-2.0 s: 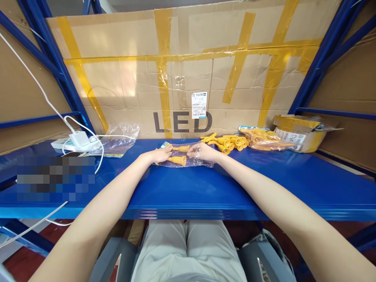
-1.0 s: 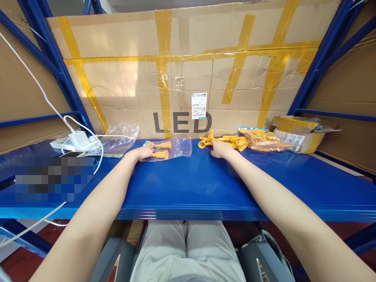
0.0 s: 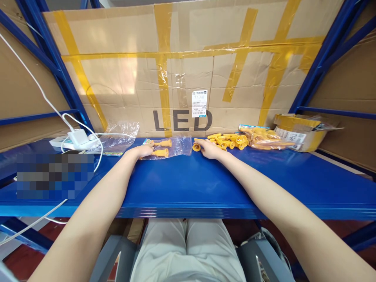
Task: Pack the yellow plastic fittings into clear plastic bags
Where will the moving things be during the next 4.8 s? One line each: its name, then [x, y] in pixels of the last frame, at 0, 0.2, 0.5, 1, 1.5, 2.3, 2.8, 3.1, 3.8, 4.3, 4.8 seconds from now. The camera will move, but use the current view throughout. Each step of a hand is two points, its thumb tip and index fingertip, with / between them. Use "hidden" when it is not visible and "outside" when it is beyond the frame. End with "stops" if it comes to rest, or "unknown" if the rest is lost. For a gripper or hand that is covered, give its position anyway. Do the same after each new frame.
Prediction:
clear plastic bag with colorful header: [167, 147] [167, 147] [167, 147] [168, 149] [169, 151] [174, 155] [178, 154] [178, 152] [179, 153] [179, 150] [170, 146]
yellow plastic fitting: [200, 146] [201, 146] [198, 139] [196, 151] [194, 148] [188, 149] [183, 146] [180, 144] [179, 145] [178, 144] [169, 143]
right hand: [203, 150]/[193, 144] [201, 147]/[195, 144] [194, 143]/[191, 137] [197, 151]/[191, 145] [200, 151]/[200, 151] [195, 150]/[195, 150] [192, 150]/[189, 149] [191, 149]/[194, 145] [190, 151]/[193, 147] [198, 144]/[194, 142] [215, 148]/[212, 146]

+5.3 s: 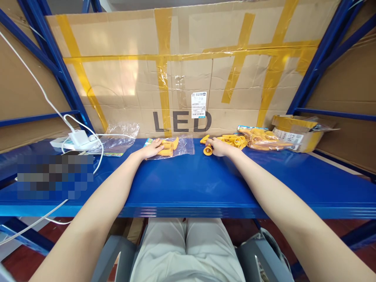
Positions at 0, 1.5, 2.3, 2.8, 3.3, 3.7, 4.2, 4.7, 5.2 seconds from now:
clear plastic bag with colorful header: [170, 147] [176, 152] [176, 151] [177, 152] [178, 151] [176, 151] [176, 152] [175, 151] [171, 149]
yellow plastic fitting: [169, 143] [176, 146] [177, 146] hidden hidden hidden hidden hidden hidden
yellow plastic fitting: [210, 149] [196, 153] [187, 150] [184, 150] [177, 150] [176, 150] [176, 150] [175, 150] [167, 147]
left hand: [165, 145]/[163, 140] [173, 148]/[171, 142] unknown
right hand: [212, 151]/[205, 146] [199, 156]/[198, 158] [186, 154]/[187, 155] [185, 155]/[187, 155] [194, 152]/[189, 150] [188, 153]/[187, 151] [184, 151]/[183, 149] [188, 154]/[185, 155] [216, 141]/[214, 140]

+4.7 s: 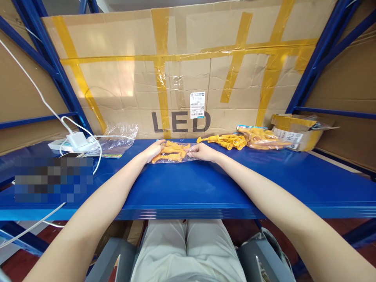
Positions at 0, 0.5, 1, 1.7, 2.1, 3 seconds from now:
clear plastic bag with colorful header: [175, 152] [170, 149] stops
yellow plastic fitting: [174, 150] [166, 148] stops
yellow plastic fitting: [208, 139] [208, 139] [207, 139] [207, 140] [208, 140] [200, 145]
left hand: [165, 148]/[167, 140] [160, 145]/[162, 141] [156, 147]/[160, 141] stops
right hand: [187, 155]/[185, 156] [215, 141]/[214, 140] [217, 148]/[215, 143] [215, 141]/[218, 135] [216, 142]/[213, 139] [199, 147]/[195, 140]

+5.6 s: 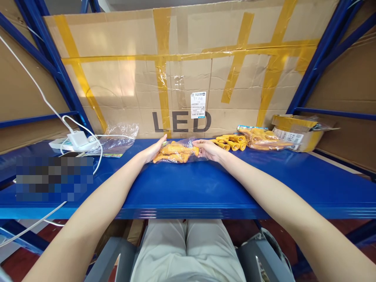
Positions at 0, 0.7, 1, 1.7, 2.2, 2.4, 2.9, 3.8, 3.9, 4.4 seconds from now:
clear plastic bag with colorful header: [177, 151] [178, 153] [177, 152] [175, 153] [176, 153] [182, 152] [183, 154] [185, 161] [186, 164] [186, 166]
left hand: [168, 134]/[172, 139] [175, 143]/[176, 142] [178, 145]/[176, 146] [173, 145]/[170, 141] [172, 147]/[170, 145] [173, 143]/[173, 143] [173, 142]/[171, 150] [169, 144]/[167, 143] [170, 145]/[168, 147] [168, 148]/[166, 148]
right hand: [192, 145]/[193, 143] [191, 148]/[192, 145] [190, 147]/[192, 144] [190, 146]/[189, 147] [195, 146]/[198, 150] [203, 141]/[203, 143] [205, 139]/[203, 141] [197, 144]/[199, 145] [196, 144]/[197, 146] [196, 149]/[198, 148]

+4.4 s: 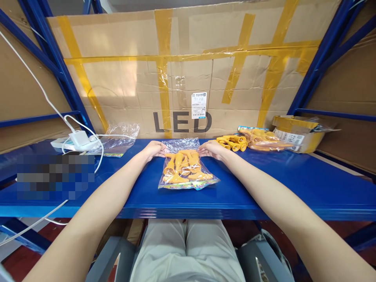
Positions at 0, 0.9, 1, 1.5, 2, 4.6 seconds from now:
clear plastic bag with colorful header: [186, 166] [185, 167] [185, 166] [183, 164] [181, 166] [263, 132]
right hand: [196, 150]/[198, 148] [197, 150]/[198, 147] [197, 151]/[199, 148] [202, 150]/[199, 151] [188, 151]/[196, 147] [264, 130]/[273, 128]

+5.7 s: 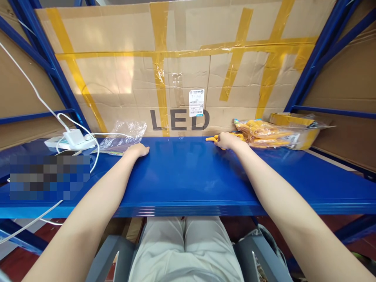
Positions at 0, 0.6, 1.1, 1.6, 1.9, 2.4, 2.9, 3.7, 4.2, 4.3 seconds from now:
clear plastic bag with colorful header: hidden [161, 138] [158, 141] [158, 142] [160, 144] [160, 144] [159, 144] [158, 144] [161, 146] [165, 148]
yellow plastic fitting: [214, 139] [212, 140] [209, 141] [196, 137] [191, 146] [194, 149] [187, 150] [185, 149] [184, 150] [182, 150]

